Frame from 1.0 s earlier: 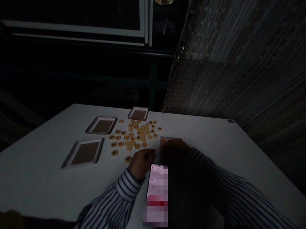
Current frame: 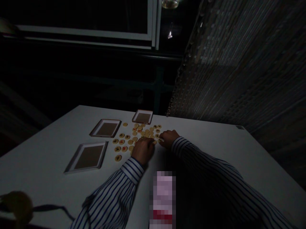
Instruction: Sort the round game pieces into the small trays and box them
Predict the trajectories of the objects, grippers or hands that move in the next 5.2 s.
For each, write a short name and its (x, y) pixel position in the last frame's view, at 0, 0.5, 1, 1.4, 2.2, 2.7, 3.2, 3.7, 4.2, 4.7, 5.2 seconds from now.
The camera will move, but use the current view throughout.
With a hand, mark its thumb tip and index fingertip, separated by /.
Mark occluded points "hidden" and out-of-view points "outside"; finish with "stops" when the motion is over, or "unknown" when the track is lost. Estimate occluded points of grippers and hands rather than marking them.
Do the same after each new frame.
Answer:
round wooden game piece: (116, 141) (116, 141) (116, 141) (116, 141) (116, 141) (116, 141) (116, 141) (116, 141) (116, 141) (115, 140) (137, 146)
left hand: (153, 144)/(155, 140) (150, 144)/(152, 140) (142, 141)/(143, 137) (136, 138)/(136, 133) (116, 142)/(116, 138) (108, 154)/(109, 148) (109, 155)/(111, 149) (112, 144)/(114, 142) (115, 143)/(115, 142) (115, 141)/(115, 136) (136, 150)/(135, 142)
right hand: (161, 141)/(162, 140) (161, 142)/(163, 141) (166, 135)/(165, 134) (169, 128)/(166, 127) (153, 140)/(151, 140) (143, 153)/(142, 153) (140, 152)/(139, 151) (131, 141)/(131, 142) (126, 140)/(126, 141) (128, 138)/(126, 137) (140, 144)/(140, 142)

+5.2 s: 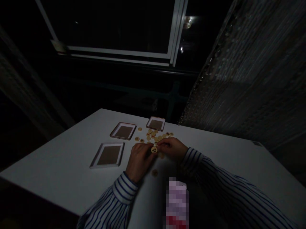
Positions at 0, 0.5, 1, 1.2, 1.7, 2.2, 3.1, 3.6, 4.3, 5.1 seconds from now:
round wooden game piece: (154, 149) (176, 156) (181, 156) (182, 157) (187, 158) hidden hidden hidden hidden hidden
round wooden game piece: (137, 139) (137, 139) (137, 139) (137, 139) (137, 139) (137, 139) (137, 139) (137, 139) (148, 143) (166, 149)
left hand: (155, 153)/(154, 146) (177, 161)/(176, 152) (182, 159)/(179, 156) (183, 158)/(182, 155) (182, 159)/(181, 156) (179, 160)/(178, 157) (173, 158)/(172, 155) (137, 142)/(135, 139) (140, 138)/(139, 140) (167, 152)/(168, 143)
right hand: (158, 148)/(157, 147) (178, 154)/(176, 152) (186, 159)/(181, 153) (186, 161)/(180, 156) (192, 165)/(188, 162) (190, 169)/(190, 168) (193, 159)/(191, 159) (172, 146)/(169, 147) (155, 141)/(153, 143) (179, 145)/(175, 144)

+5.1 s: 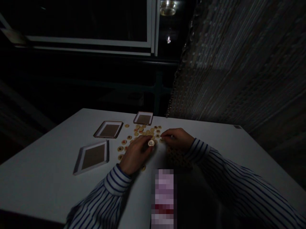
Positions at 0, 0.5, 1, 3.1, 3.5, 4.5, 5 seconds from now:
round wooden game piece: (151, 143) (172, 151) hidden hidden hidden hidden hidden
round wooden game piece: (165, 135) (165, 135) (165, 135) (165, 135) (165, 132) (169, 132) (202, 157)
left hand: (150, 146)/(152, 137) (172, 157)/(174, 147) (174, 159)/(174, 155) (155, 148)/(155, 144) (152, 139)/(154, 135) (157, 136)/(158, 135) (174, 149)/(175, 149)
right hand: (163, 138)/(160, 137) (176, 152)/(174, 150) (179, 158)/(176, 156) (183, 152)/(183, 151) (162, 138)/(163, 137) (164, 139)/(162, 135) (174, 155)/(170, 149)

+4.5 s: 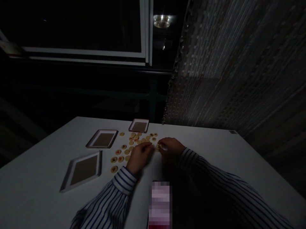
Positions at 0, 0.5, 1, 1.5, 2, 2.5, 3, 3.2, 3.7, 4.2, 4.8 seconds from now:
round wooden game piece: (160, 146) (171, 164) (174, 163) (177, 163) hidden hidden hidden hidden hidden hidden hidden
left hand: (152, 145)/(153, 144) (169, 160)/(170, 160) (171, 160)/(171, 161) (173, 162)/(173, 161) (169, 159)/(168, 158) (165, 159)/(165, 158) (164, 159)/(163, 158) (163, 160)/(163, 158) (153, 155)/(153, 153) (133, 149)/(131, 146) (140, 154)/(139, 152)
right hand: (160, 148)/(158, 144) (170, 166)/(165, 159) (174, 162)/(171, 158) (176, 164)/(172, 157) (186, 166)/(181, 160) (187, 170)/(184, 165) (187, 169)/(184, 166) (188, 170)/(184, 167) (187, 169)/(184, 165) (174, 155)/(173, 154) (153, 152)/(151, 150)

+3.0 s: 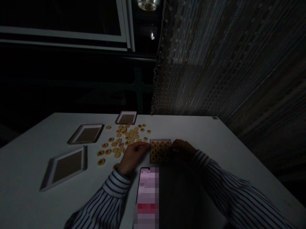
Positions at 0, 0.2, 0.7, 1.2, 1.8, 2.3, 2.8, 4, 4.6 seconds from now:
round wooden game piece: hidden hidden hidden hidden (125, 141) (127, 141) (145, 144) (161, 144) hidden
left hand: (149, 146)/(149, 145) (148, 146)/(149, 146) (138, 143)/(139, 141) (117, 140)/(116, 138) (127, 144)/(126, 143) (128, 143)/(129, 139) (145, 147)/(146, 142) (158, 145)/(159, 143) (151, 146)/(152, 144)
right hand: (173, 153)/(170, 151) (173, 153)/(170, 151) (173, 153)/(170, 150) (160, 142)/(160, 141) (139, 141)/(139, 140) (141, 139)/(139, 138) (146, 143)/(146, 142) (167, 149)/(164, 143) (172, 147)/(168, 143)

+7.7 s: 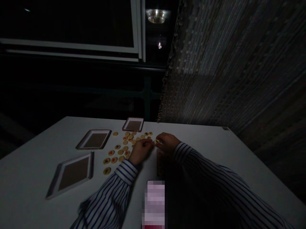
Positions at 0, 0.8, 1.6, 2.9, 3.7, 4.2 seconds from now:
round wooden game piece: (157, 141) (171, 153) hidden hidden hidden hidden
round wooden game piece: hidden hidden hidden (153, 149) (161, 151) (163, 154)
left hand: (154, 142)/(154, 142) (159, 151)/(160, 150) (152, 151)/(154, 151) (152, 151)/(154, 148) (161, 155)/(163, 147) (163, 155)/(162, 153)
right hand: (156, 145)/(157, 140) (172, 156)/(169, 152) (173, 159)/(172, 158) (172, 155)/(171, 154) (163, 152)/(161, 150) (165, 157)/(162, 151)

